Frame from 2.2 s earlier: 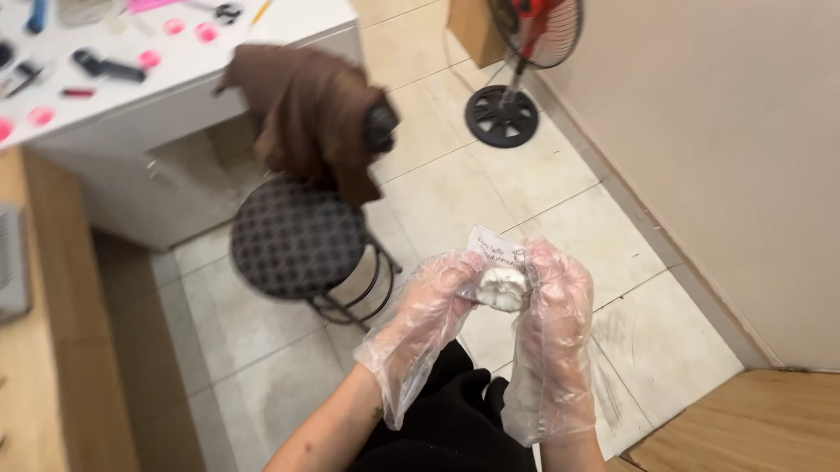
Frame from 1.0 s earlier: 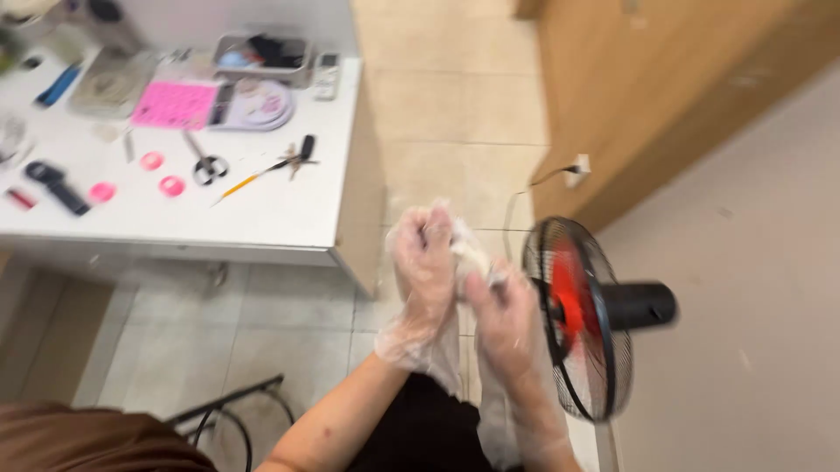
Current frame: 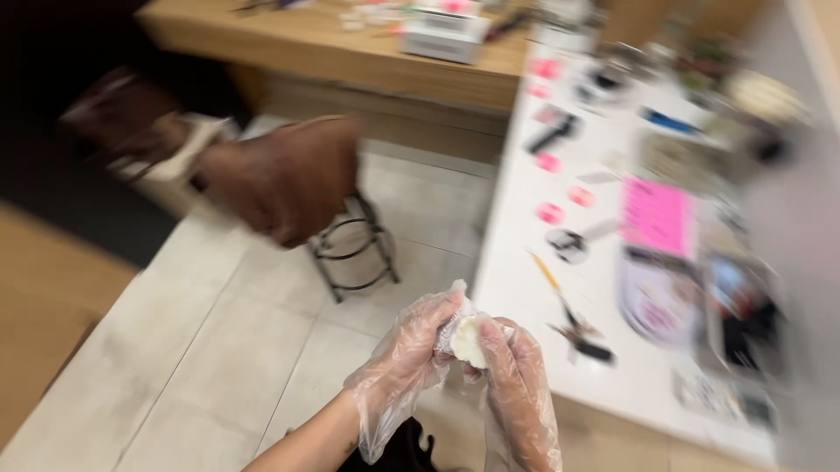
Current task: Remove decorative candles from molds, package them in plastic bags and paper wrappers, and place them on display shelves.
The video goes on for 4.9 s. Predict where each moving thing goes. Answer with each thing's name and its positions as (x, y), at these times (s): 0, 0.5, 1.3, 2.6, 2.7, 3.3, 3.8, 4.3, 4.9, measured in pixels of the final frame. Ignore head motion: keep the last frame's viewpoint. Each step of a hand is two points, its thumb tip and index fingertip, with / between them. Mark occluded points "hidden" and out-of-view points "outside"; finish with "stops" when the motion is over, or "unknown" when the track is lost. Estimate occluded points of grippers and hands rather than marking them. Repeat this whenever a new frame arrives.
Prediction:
white candle in a clear plastic bag: (467, 338) (120, 253) outside outside outside outside outside outside outside
left hand: (454, 286)/(467, 314) (92, 236)/(98, 238) outside/(4, 81) outside outside outside outside outside outside
right hand: (485, 325)/(467, 332) (128, 245)/(141, 250) (18, 69)/outside outside outside outside outside outside outside

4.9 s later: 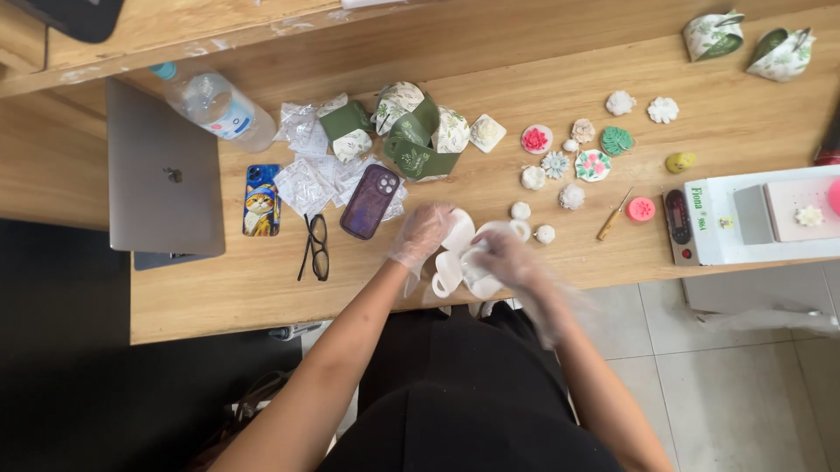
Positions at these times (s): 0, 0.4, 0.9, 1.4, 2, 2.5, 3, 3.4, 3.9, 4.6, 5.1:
green and white leaf-print paper wrapper: (466, 253) (463, 253) (472, 256) (479, 261) (467, 259) (468, 256) (469, 264) (488, 256) (483, 250) stops
left hand: (456, 215)/(454, 213) (459, 250)/(445, 210) (452, 253)/(445, 213) (466, 248)/(460, 211) (456, 245)/(462, 219) (462, 249)/(463, 223) (467, 241)/(466, 240) (478, 235)/(471, 239) (474, 233)/(472, 234) stops
right hand: (477, 257)/(477, 246) (469, 251)/(471, 243) (518, 271)/(523, 252) (504, 254)/(500, 246) (485, 255)/(483, 246) (484, 251)/(485, 250) (489, 240)/(485, 230) (494, 294)/(488, 275) (482, 249)/(479, 256) (489, 244)/(484, 243) (493, 248)/(489, 250)

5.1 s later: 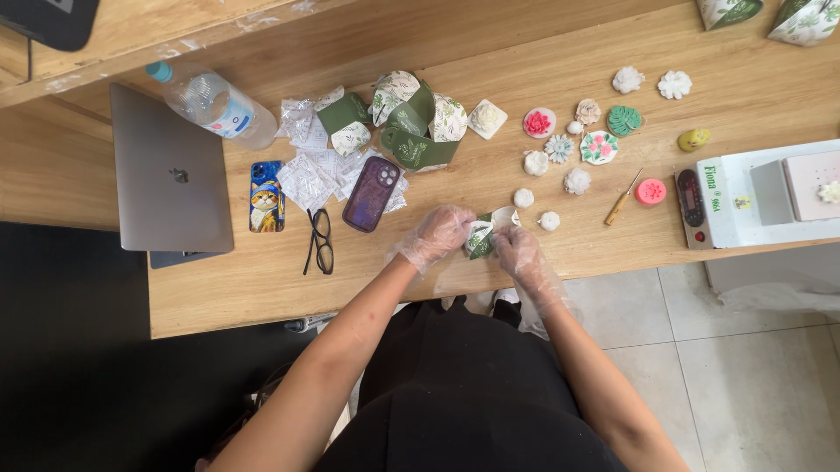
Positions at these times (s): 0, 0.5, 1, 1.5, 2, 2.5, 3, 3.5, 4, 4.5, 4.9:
green and white leaf-print paper wrapper: (484, 235) (487, 234) (490, 227) (491, 221) (488, 232) (484, 232) (476, 232) (480, 236) (528, 331) outside outside
left hand: (470, 223)/(473, 222) (473, 229)/(470, 230) (482, 229)/(479, 222) (479, 232)/(480, 224) (482, 244)/(473, 219) (471, 235)/(468, 236) (467, 236)/(469, 227) (458, 230)/(459, 230) (520, 325)/(548, 320) outside outside
right hand: (495, 235)/(492, 236) (496, 231)/(490, 236) (493, 231)/(495, 223) (488, 229)/(485, 231) (528, 228)/(530, 222) (494, 243)/(491, 221) (480, 237)/(478, 231) (486, 236)/(487, 235) (524, 357)/(536, 347) outside outside

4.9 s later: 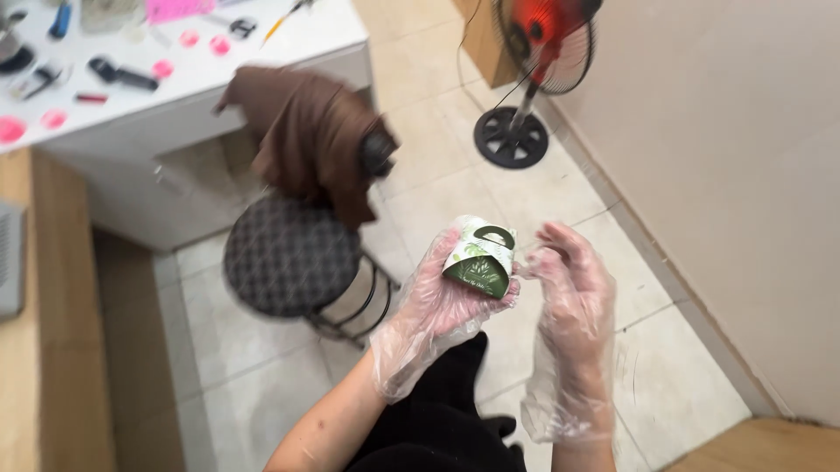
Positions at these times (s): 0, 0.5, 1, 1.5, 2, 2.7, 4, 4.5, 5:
green and white leaf-print paper wrapper: (479, 257) outside outside outside outside outside outside outside outside
left hand: (448, 223)/(499, 234) outside outside outside outside outside outside outside outside
right hand: (541, 252)/(545, 226) (589, 60)/(597, 44) outside outside outside outside outside outside outside

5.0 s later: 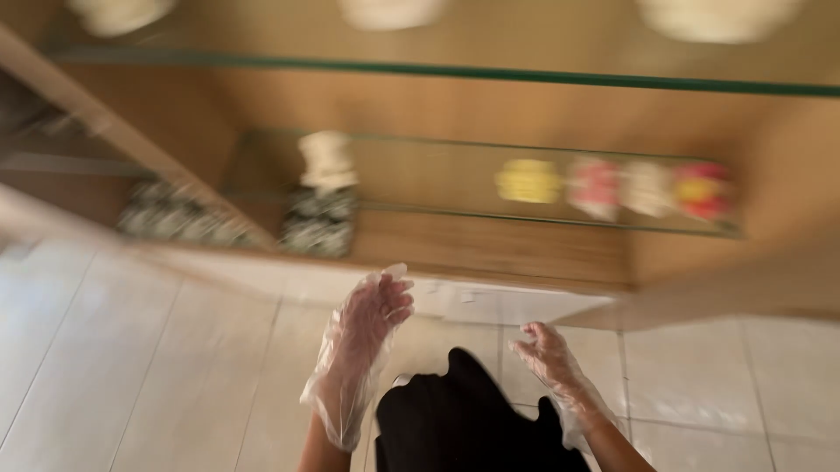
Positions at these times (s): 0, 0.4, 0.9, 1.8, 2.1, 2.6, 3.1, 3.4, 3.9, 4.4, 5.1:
left hand: (369, 286)/(390, 281) (714, 385)/(728, 397) outside outside outside outside outside unknown
right hand: (513, 345)/(525, 330) outside outside outside outside outside outside unknown

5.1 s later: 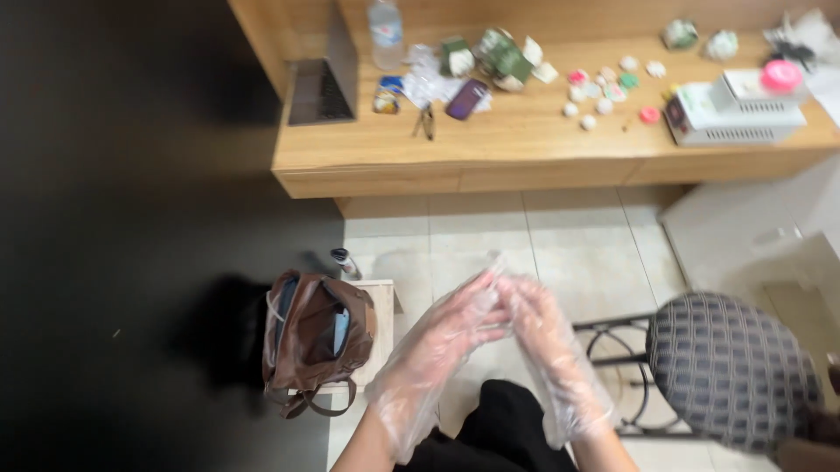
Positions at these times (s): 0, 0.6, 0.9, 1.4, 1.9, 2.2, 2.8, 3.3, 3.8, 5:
left hand: (473, 304)/(493, 273) (511, 153)/(541, 146) (590, 141)/(619, 147) (564, 203)/(566, 198) (566, 59)/(570, 73) (557, 29)/(558, 45) (564, 17)/(557, 33) (553, 20)/(548, 36) (520, 17)/(517, 33) (495, 56)/(484, 57)
right hand: (504, 291)/(491, 293) (578, 171)/(571, 184) (639, 125)/(625, 121) (797, 84)/(769, 93) (593, 4)/outside (546, 50)/(561, 23) (559, 57)/(568, 23) (564, 65)/(564, 35) (580, 70)/(579, 37) (564, 46)/(574, 27)

